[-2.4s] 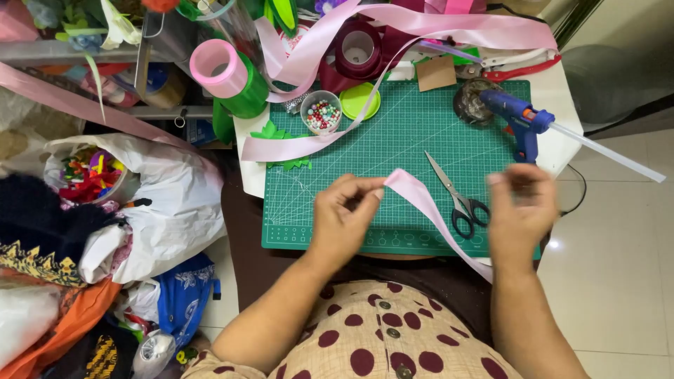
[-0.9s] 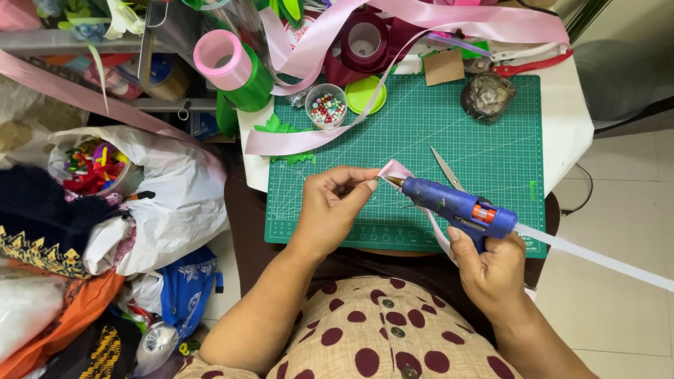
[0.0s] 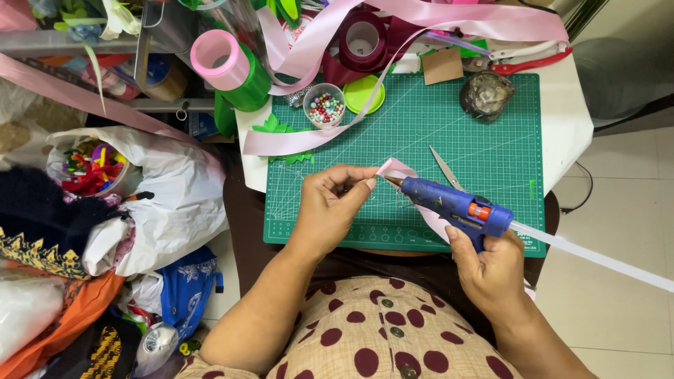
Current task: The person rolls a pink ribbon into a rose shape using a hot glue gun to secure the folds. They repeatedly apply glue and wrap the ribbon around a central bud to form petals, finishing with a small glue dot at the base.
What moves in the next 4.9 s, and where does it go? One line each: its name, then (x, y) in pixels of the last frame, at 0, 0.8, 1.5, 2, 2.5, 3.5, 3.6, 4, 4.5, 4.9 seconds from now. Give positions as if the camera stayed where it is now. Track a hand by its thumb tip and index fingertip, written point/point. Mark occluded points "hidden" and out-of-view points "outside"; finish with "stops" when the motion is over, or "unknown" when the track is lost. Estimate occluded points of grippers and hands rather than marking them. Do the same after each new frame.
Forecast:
blue hot glue gun: (461, 208) (461, 207) (537, 111) (523, 109) stops
pink ribbon rose on wire stem: (399, 172) (399, 173) (407, 187) (408, 184) (422, 194) (419, 187) (419, 187) (421, 185) stops
left hand: (373, 179)/(382, 170) (373, 181)/(382, 172) (362, 180)/(371, 170) (365, 179)/(373, 168) (393, 195)/(398, 183) (387, 191)/(400, 183) (389, 190)/(400, 184) (392, 190)/(402, 182) (392, 189)/(387, 173) (394, 189)/(390, 174)
right hand: (452, 229)/(452, 227) (453, 229)/(454, 223) (528, 128)/(529, 123) (504, 134)/(522, 123) (415, 215)/(429, 156) (401, 204)/(402, 192) (401, 203)/(400, 189) (404, 199)/(403, 185) (403, 196)/(404, 184) (399, 195)/(404, 184)

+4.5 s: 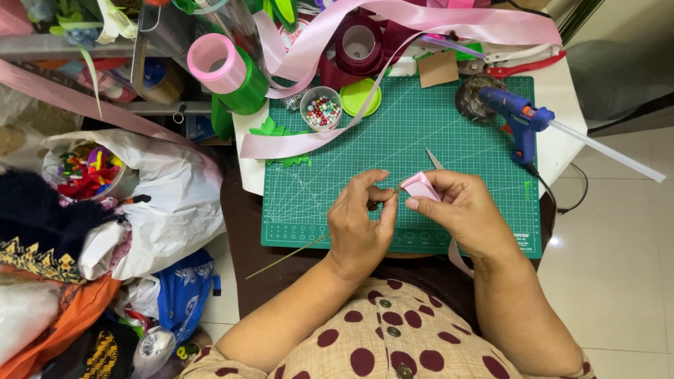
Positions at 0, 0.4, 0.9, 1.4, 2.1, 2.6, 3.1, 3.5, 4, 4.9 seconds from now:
pink ribbon rose on wire stem: (421, 187) (423, 187) (424, 182) (425, 185) (435, 182) (440, 161) (455, 150) (462, 171) (465, 177) (466, 183)
left hand: (390, 192)/(386, 176) (393, 192)/(389, 177) (394, 189)/(393, 179) (391, 193)/(401, 183) (406, 194)/(415, 178) (419, 179)/(424, 164) (426, 166)/(433, 149) (430, 179)/(437, 159) (431, 180)/(441, 169) (436, 198)/(439, 178)
right hand: (402, 198)/(402, 186) (397, 197)/(402, 186) (403, 183)/(405, 185) (428, 167)/(413, 179) (413, 187)/(413, 185) (447, 143)/(444, 137) (458, 135)/(449, 124) (450, 170)/(439, 160) (449, 179)/(442, 169) (442, 184)/(447, 169)

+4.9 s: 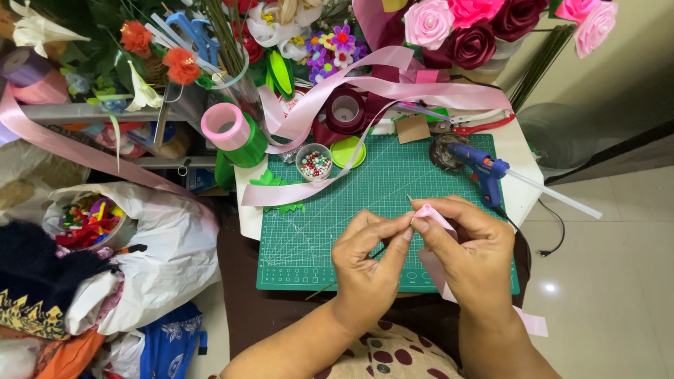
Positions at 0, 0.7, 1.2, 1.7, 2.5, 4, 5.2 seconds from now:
blue hot glue gun: (484, 165) (484, 165) (484, 165) (484, 165) (484, 165) (471, 242) (447, 235)
pink ribbon rose on wire stem: (433, 218) (389, 210) (349, 189) (348, 192) (379, 204) (386, 204) (387, 191)
left hand: (410, 232)/(410, 214) (352, 204)/(355, 190) (305, 178)/(302, 165) (298, 178)/(299, 168) (328, 194)/(327, 184) (358, 204)/(358, 190) (368, 206)/(369, 192)
right hand: (414, 220)/(418, 208) (536, 191)/(512, 203) (432, 294)/(426, 271) (465, 310)/(459, 292) (531, 194)/(520, 206) (452, 262)/(448, 250) (430, 255)/(431, 274)

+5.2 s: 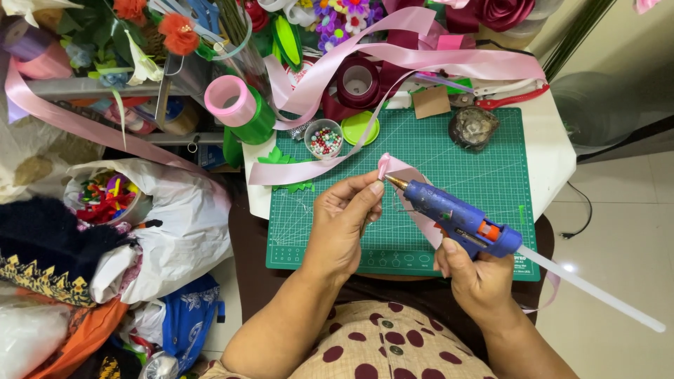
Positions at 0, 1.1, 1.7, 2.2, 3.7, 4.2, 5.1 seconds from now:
blue hot glue gun: (465, 221) (536, 177) (509, 139) stops
pink ribbon rose on wire stem: (401, 173) (402, 188) (406, 189) (416, 192) (424, 190) (424, 189) (434, 190)
left hand: (380, 189)/(382, 173) (358, 179)/(360, 164) (367, 180)/(368, 166) (385, 188)/(385, 174) (396, 191)/(376, 163) (401, 192)/(382, 165) (403, 207)/(404, 183)
right hand: (446, 241)/(446, 261) (513, 187)/(513, 177) (497, 156)/(507, 154) (439, 204)/(449, 162) (406, 200)/(399, 180) (406, 199)/(399, 181) (411, 190)/(407, 192)

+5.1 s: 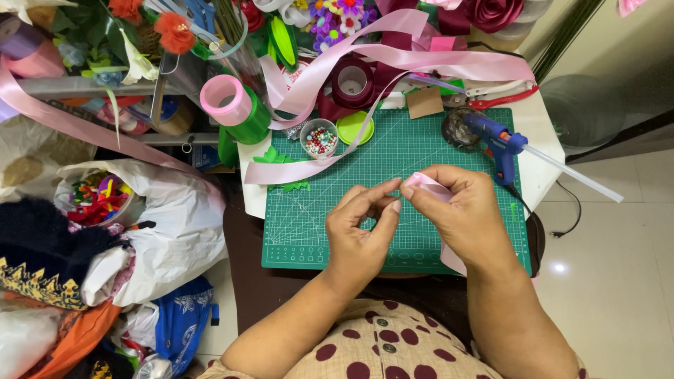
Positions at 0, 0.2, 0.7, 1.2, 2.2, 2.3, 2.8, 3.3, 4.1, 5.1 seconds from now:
pink ribbon rose on wire stem: (427, 186) (426, 186) (423, 188) (415, 184) (414, 191) (416, 192) (428, 194) (432, 195) (423, 196) (402, 199)
left hand: (397, 204)/(397, 180) (392, 203)/(399, 183) (388, 200)/(397, 179) (391, 196)/(395, 176) (388, 194)/(393, 181) (388, 198)/(396, 187) (396, 199)/(402, 183) (403, 208)/(401, 187) (396, 205)/(401, 188) (367, 189)/(372, 173)
right hand: (404, 187)/(400, 189) (405, 186)/(401, 189) (405, 196)/(400, 189) (418, 176)/(424, 163) (404, 194)/(397, 186) (405, 195)/(399, 188) (410, 197)/(408, 197) (410, 190)/(411, 203) (419, 203)/(416, 188) (490, 149)/(496, 147)

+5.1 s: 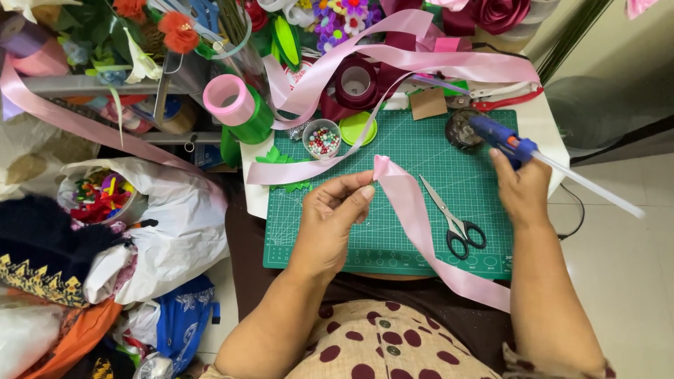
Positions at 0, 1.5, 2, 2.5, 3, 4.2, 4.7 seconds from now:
blue hot glue gun: (507, 142) (465, 223) (463, 223) (513, 137) (504, 138) stops
pink ribbon rose on wire stem: (406, 201) (406, 213) (405, 212) (402, 200) (406, 200) (420, 192) (418, 193)
left hand: (371, 191)/(376, 175) (378, 193)/(383, 178) (375, 192)/(379, 176) (366, 187)/(371, 172) (374, 189)/(378, 174) (383, 196)/(398, 182) (382, 189)/(400, 180)
right hand: (495, 151)/(501, 149) (452, 238)/(456, 232) (454, 239)/(460, 225) (503, 145)/(508, 148) (501, 188)/(519, 188) (405, 202)/(401, 189) (402, 201)/(397, 188)

